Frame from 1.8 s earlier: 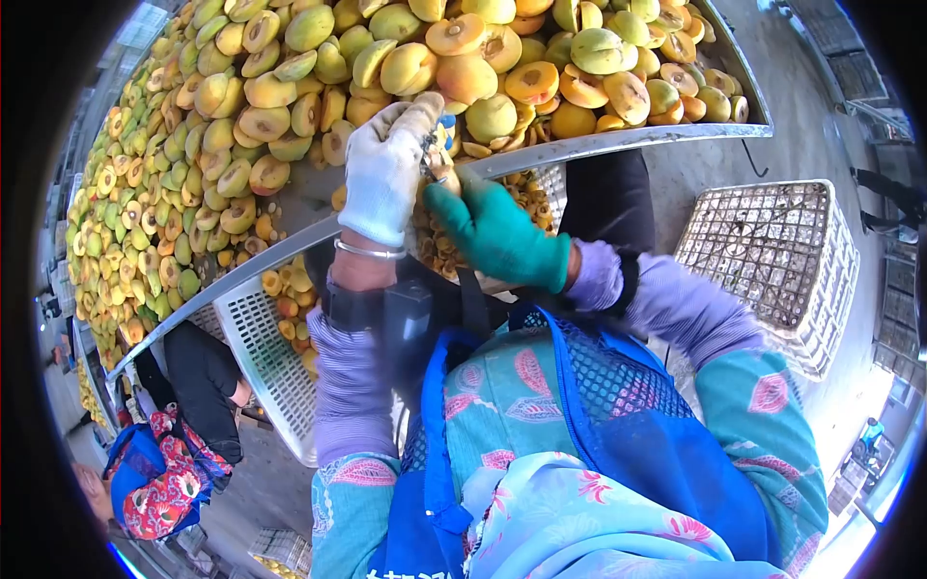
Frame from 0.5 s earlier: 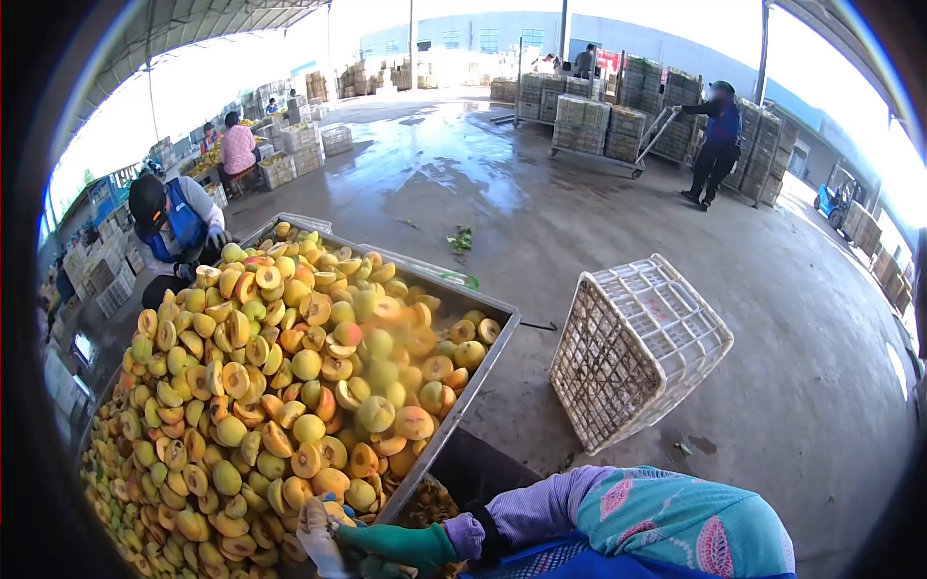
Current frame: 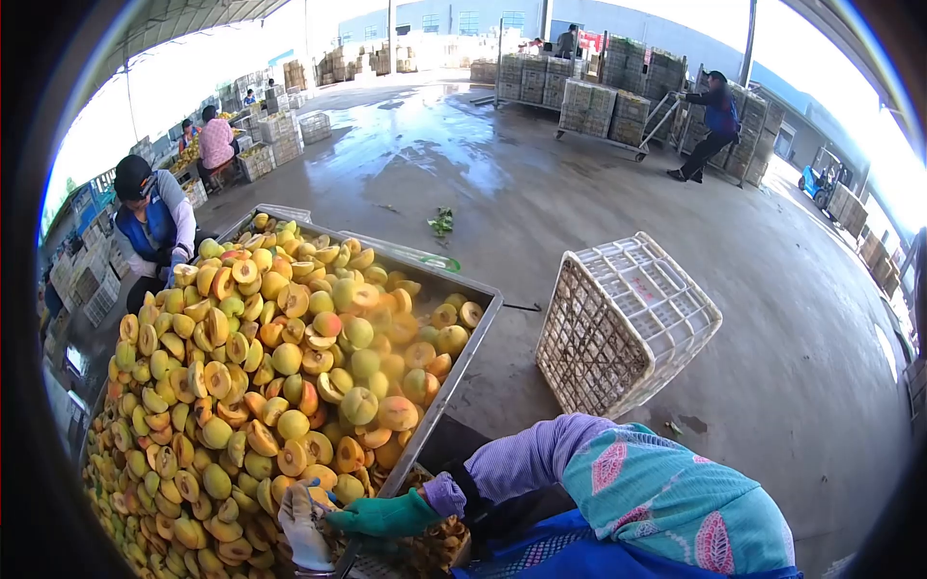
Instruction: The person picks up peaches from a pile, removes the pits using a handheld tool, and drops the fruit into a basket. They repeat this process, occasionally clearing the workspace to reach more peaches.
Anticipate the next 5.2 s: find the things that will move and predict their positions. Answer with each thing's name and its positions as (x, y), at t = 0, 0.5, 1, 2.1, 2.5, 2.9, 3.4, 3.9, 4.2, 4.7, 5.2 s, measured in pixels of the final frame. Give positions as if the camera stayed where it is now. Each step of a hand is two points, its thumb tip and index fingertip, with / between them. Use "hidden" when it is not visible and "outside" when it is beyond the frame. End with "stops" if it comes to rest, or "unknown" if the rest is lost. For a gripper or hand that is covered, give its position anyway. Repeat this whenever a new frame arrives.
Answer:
wooden-handled pitting tool: (327, 511) hidden hidden (305, 559) (326, 547) (335, 557) (346, 570) (377, 568) (385, 568) (381, 570) (371, 560)
yellow peach half: (314, 498) (323, 505) (327, 507) (283, 556) (307, 548) (315, 553) (325, 558) (335, 528) (336, 524) (336, 530) (339, 531)
left hand: (290, 486)/(309, 484) (299, 494)/(319, 506) (295, 484)/(318, 485) (267, 559)/(259, 546) (281, 545)/(293, 532) (285, 578)/(301, 577) (294, 552)/(301, 547) (315, 514)/(323, 509) stops
right hand: (321, 517)/(339, 542) (324, 517)/(342, 540) (327, 520)/(353, 548) (313, 562)/(321, 553) (339, 562)/(335, 550) outside outside/(354, 577) (336, 547)/(366, 573) (334, 543)/(363, 570) (333, 552)/(361, 572) (336, 543)/(357, 564)

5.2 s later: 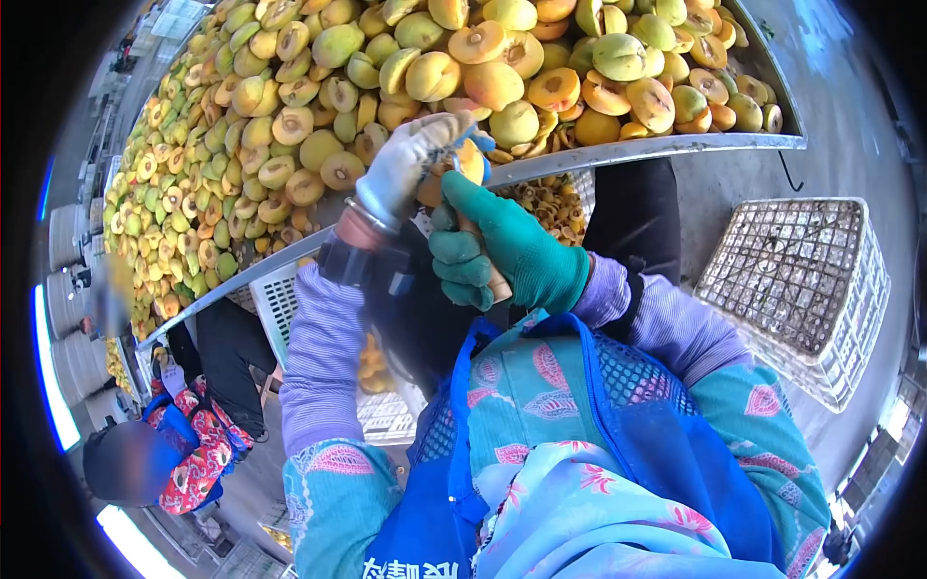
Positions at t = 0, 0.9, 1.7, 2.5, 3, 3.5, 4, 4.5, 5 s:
wooden-handled pitting tool: (472, 236) (469, 275) (481, 244) (507, 232) (454, 190) (457, 185) (477, 233) (479, 247) (501, 272)
yellow peach half: (459, 165) (450, 204) (470, 174) hidden hidden hidden hidden hidden hidden
yellow peach half: hidden hidden hidden (352, 177) (434, 168) (445, 160) (460, 164) (463, 172) hidden
left hand: (448, 116)/(471, 123) (435, 165)/(454, 160) (442, 127)/(469, 132) (363, 164)/(356, 151) (396, 138)/(422, 131) (411, 122)/(434, 122) (439, 122)/(467, 133) (426, 133)/(465, 138) (318, 182)/(295, 205)
right hand: (448, 180)/(448, 227) (434, 231)/(447, 272) (451, 197)/(463, 241) (482, 202)/(482, 230) (445, 199)/(453, 203) (444, 198)/(448, 203) (461, 179)/(451, 229) (457, 194)/(458, 241) (474, 237)/(485, 273)

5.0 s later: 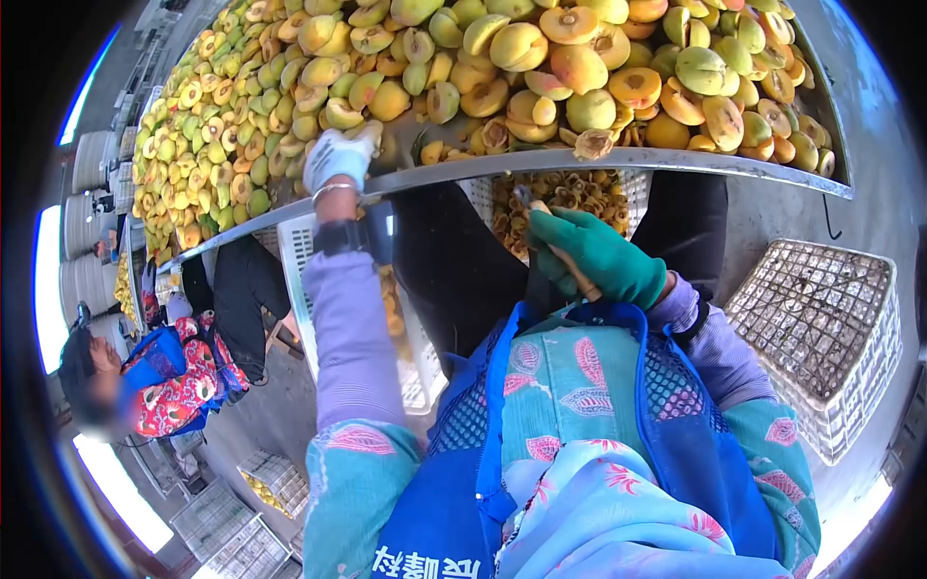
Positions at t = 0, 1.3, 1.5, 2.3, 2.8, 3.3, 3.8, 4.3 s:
wooden-handled pitting tool: (559, 252) (512, 147) (515, 147) (530, 156) (544, 163) (560, 244) (533, 208) (553, 195)
red-blushed peach half: hidden (487, 116) (480, 122) (517, 132) (540, 139) (549, 114) (549, 138) (553, 128)
left hand: (378, 129)/(347, 149) (444, 88)/(465, 78) (442, 86)/(458, 84) (489, 93)/(504, 94) (533, 106)/(548, 104) (539, 67)/(558, 77) (567, 80)/(574, 93) (509, 74)/(572, 99)
right hand: (539, 211)/(542, 250) (503, 152)/(498, 164) (509, 150)/(497, 175) (524, 152)/(503, 194) (538, 151)/(521, 196) (540, 135)/(521, 184) (530, 138)/(507, 190) (550, 144)/(543, 188)

